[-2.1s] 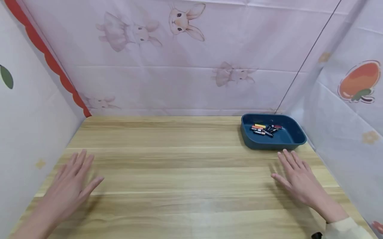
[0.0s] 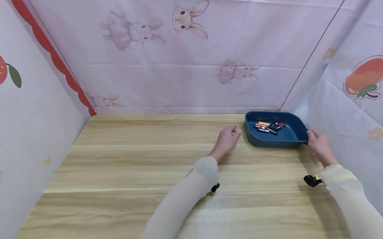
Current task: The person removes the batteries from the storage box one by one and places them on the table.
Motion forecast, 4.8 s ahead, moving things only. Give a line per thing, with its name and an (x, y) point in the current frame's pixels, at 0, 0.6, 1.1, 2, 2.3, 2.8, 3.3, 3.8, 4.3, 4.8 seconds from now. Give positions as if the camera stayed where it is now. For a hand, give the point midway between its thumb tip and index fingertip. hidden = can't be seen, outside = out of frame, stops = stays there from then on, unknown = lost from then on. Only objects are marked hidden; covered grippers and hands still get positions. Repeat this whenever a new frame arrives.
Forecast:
dark blue plastic storage box: (276, 129) (268, 130) (260, 132) (244, 136) (238, 138) (228, 141) (218, 145) (213, 149) (209, 155) (206, 159)
left hand: (235, 128) (236, 129) (228, 127) (212, 132) (206, 134) (195, 137) (185, 144) (178, 148) (173, 154) (169, 157)
right hand: (305, 130) (297, 130) (287, 133) (271, 139) (265, 141) (255, 144) (247, 149) (242, 154) (238, 158) (237, 159)

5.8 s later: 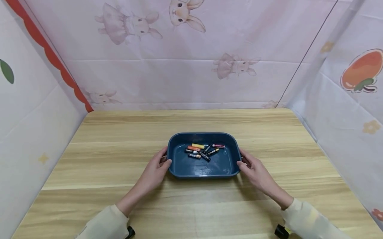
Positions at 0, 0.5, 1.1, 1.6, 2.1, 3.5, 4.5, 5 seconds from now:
black battery with copper end: (194, 156) (194, 156) (194, 156) (194, 156) (194, 156) (190, 161) (156, 109) (135, 113)
left hand: (167, 152) (164, 154) (161, 154) (179, 151) (189, 153) (188, 162) (154, 111) (134, 114)

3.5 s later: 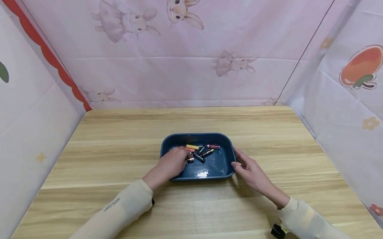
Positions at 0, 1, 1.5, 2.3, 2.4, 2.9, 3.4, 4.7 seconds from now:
black battery with copper end: (189, 159) (153, 108) (133, 111) (119, 120) (120, 121) (123, 124) stops
left hand: (187, 160) (152, 109) (132, 113) (118, 121) (119, 122) (123, 125) stops

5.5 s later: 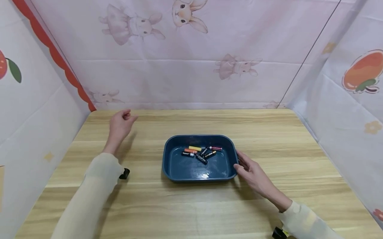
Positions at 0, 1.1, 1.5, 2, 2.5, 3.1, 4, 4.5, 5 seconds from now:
black battery with silver end: (188, 154) (188, 154) (188, 154) (191, 157) (193, 155) (169, 114) (134, 118) (134, 124) (135, 124)
left hand: (132, 113) (189, 148) (188, 152) (188, 157) (189, 155) (167, 118) (132, 120) (134, 127) (135, 128)

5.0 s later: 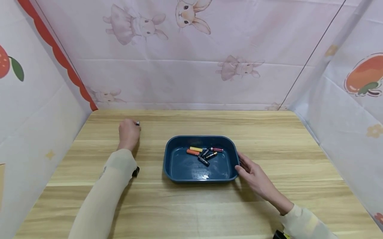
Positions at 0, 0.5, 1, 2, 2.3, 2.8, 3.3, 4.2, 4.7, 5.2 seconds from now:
orange battery: (193, 152) (193, 152) (193, 152) (193, 152) (193, 152) (193, 152) (194, 155) (191, 150) (185, 137) (163, 115)
left hand: (137, 128) (137, 128) (138, 127) (179, 130) (187, 142) (193, 150) (193, 155) (192, 151) (187, 139) (160, 116)

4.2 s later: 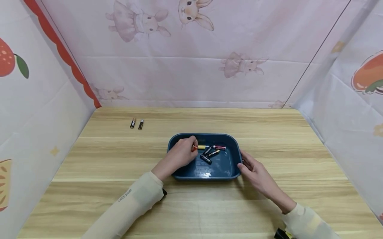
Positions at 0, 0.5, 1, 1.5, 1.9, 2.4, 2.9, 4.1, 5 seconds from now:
orange battery: (194, 148) (187, 136) (165, 113) (151, 114) (149, 123) (147, 129) (148, 123) stops
left hand: (194, 149) (189, 137) (163, 114) (149, 115) (147, 124) (144, 131) (144, 126) (146, 128) (148, 124)

